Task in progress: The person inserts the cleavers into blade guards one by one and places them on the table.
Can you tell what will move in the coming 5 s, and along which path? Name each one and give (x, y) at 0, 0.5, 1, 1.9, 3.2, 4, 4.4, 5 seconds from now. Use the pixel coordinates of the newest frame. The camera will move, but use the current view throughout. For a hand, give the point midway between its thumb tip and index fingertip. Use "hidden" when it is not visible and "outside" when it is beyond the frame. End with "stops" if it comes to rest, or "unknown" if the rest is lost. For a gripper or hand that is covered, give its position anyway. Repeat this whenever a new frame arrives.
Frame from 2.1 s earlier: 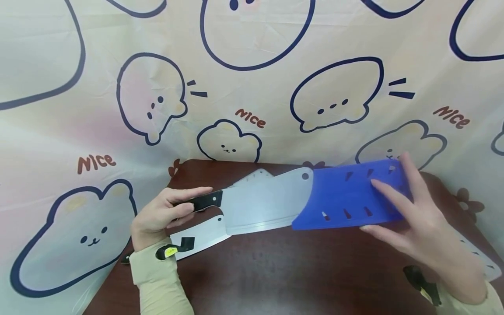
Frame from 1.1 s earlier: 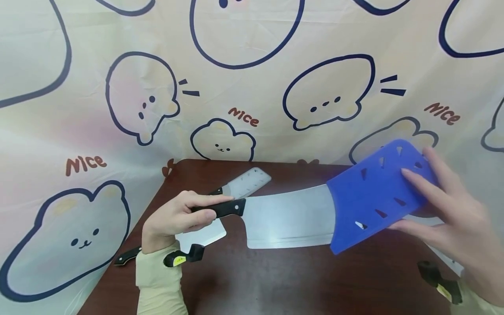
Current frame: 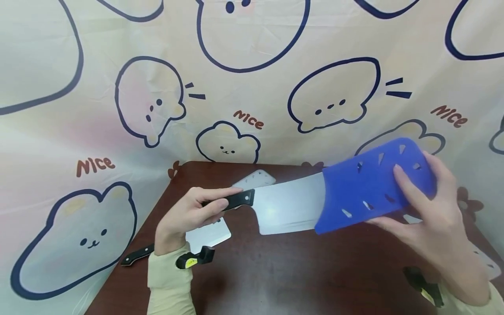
steel cleaver with black handle: (274, 206) (281, 205) (289, 203) (290, 201) (288, 201) (294, 216) (294, 236) (298, 219)
blue plastic blade guard: (373, 185) (367, 189) (359, 190) (357, 190) (338, 197) (337, 217) (328, 238) (326, 217)
left hand: (226, 200) (236, 199) (246, 201) (249, 197) (259, 202) (269, 218) (274, 239) (279, 223)
right hand: (382, 199) (370, 202) (361, 206) (358, 202) (339, 211) (342, 221) (334, 238) (332, 218)

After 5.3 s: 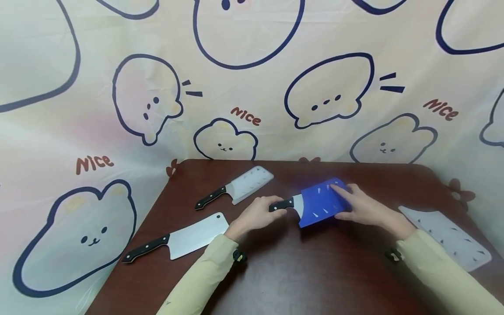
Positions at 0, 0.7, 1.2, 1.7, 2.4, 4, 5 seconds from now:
blue plastic blade guard: (322, 202) (311, 196) stops
steel cleaver with black handle: (183, 242) (183, 242) (183, 242) (183, 242) (183, 242) (186, 238) (207, 209)
translucent white blade guard: (448, 237) (448, 237) (448, 237) (448, 237) (448, 237) (443, 236) (423, 221)
left hand: (281, 208) (272, 204) (259, 202) (229, 209) (186, 225) (159, 243) (177, 220)
right hand: (328, 201) (316, 206) (332, 206) (359, 205) (406, 211) (440, 229) (415, 207)

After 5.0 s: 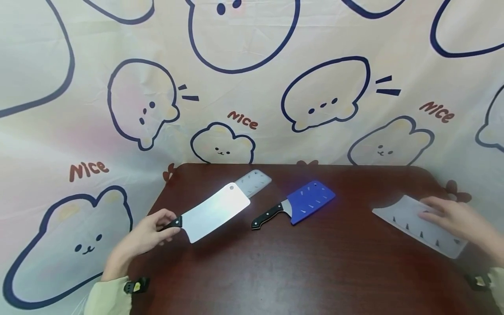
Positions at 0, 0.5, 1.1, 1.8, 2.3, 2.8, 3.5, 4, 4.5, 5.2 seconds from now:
steel cleaver with black handle: (202, 219) (225, 215) (244, 205) (251, 190) (247, 184) (255, 188) (255, 189) (260, 189) (259, 189) (264, 199)
translucent white blade guard: (421, 225) (402, 219) (382, 217) (361, 204) (353, 207) (358, 208) (352, 217) (356, 218) (353, 218) (359, 216)
left hand: (174, 226) (198, 215) (217, 202) (220, 189) (216, 186) (220, 190) (223, 190) (224, 191) (224, 191) (230, 205)
right hand: (413, 209) (394, 201) (373, 198) (360, 183) (356, 190) (361, 194) (368, 203) (371, 203) (368, 205) (374, 198)

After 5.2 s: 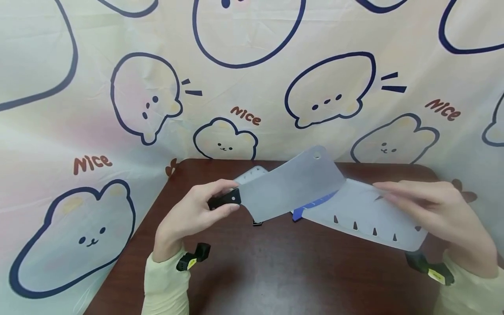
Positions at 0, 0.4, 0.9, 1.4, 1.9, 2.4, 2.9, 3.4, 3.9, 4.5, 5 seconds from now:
steel cleaver with black handle: (272, 193) (272, 201) (269, 211) (266, 225) (263, 237) (270, 225) (267, 212) (274, 210) (274, 226) (276, 225) (276, 221)
translucent white blade guard: (368, 213) (372, 220) (372, 223) (373, 227) (370, 235) (375, 224) (373, 200) (377, 200) (378, 206) (375, 207) (358, 204)
left hand: (233, 200) (238, 209) (231, 210) (230, 220) (226, 229) (235, 220) (233, 209) (242, 209) (240, 220) (246, 218) (245, 216)
right hand: (378, 196) (379, 200) (378, 202) (377, 204) (367, 213) (378, 201) (386, 170) (396, 173) (394, 174) (389, 174) (374, 173)

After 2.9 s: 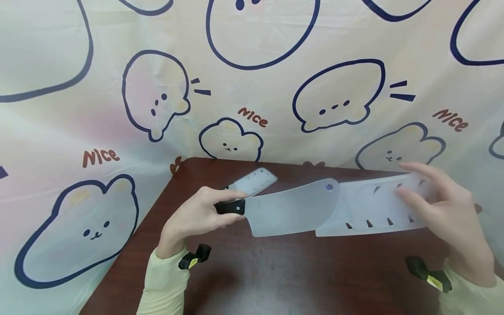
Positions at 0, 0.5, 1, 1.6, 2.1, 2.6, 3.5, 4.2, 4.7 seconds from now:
steel cleaver with black handle: (274, 214) (281, 212) (280, 227) (282, 227) (283, 223) (286, 228) (284, 225) (298, 223) (311, 230)
translucent white blade guard: (380, 206) (385, 206) (385, 213) (382, 213) (366, 210) (345, 222) (328, 222) (340, 217) (346, 225)
left hand: (240, 209) (248, 209) (246, 220) (252, 219) (252, 216) (258, 220) (270, 222) (283, 224) (286, 232)
right hand: (394, 177) (405, 180) (403, 181) (398, 181) (382, 179) (359, 190) (338, 193) (349, 188) (352, 196)

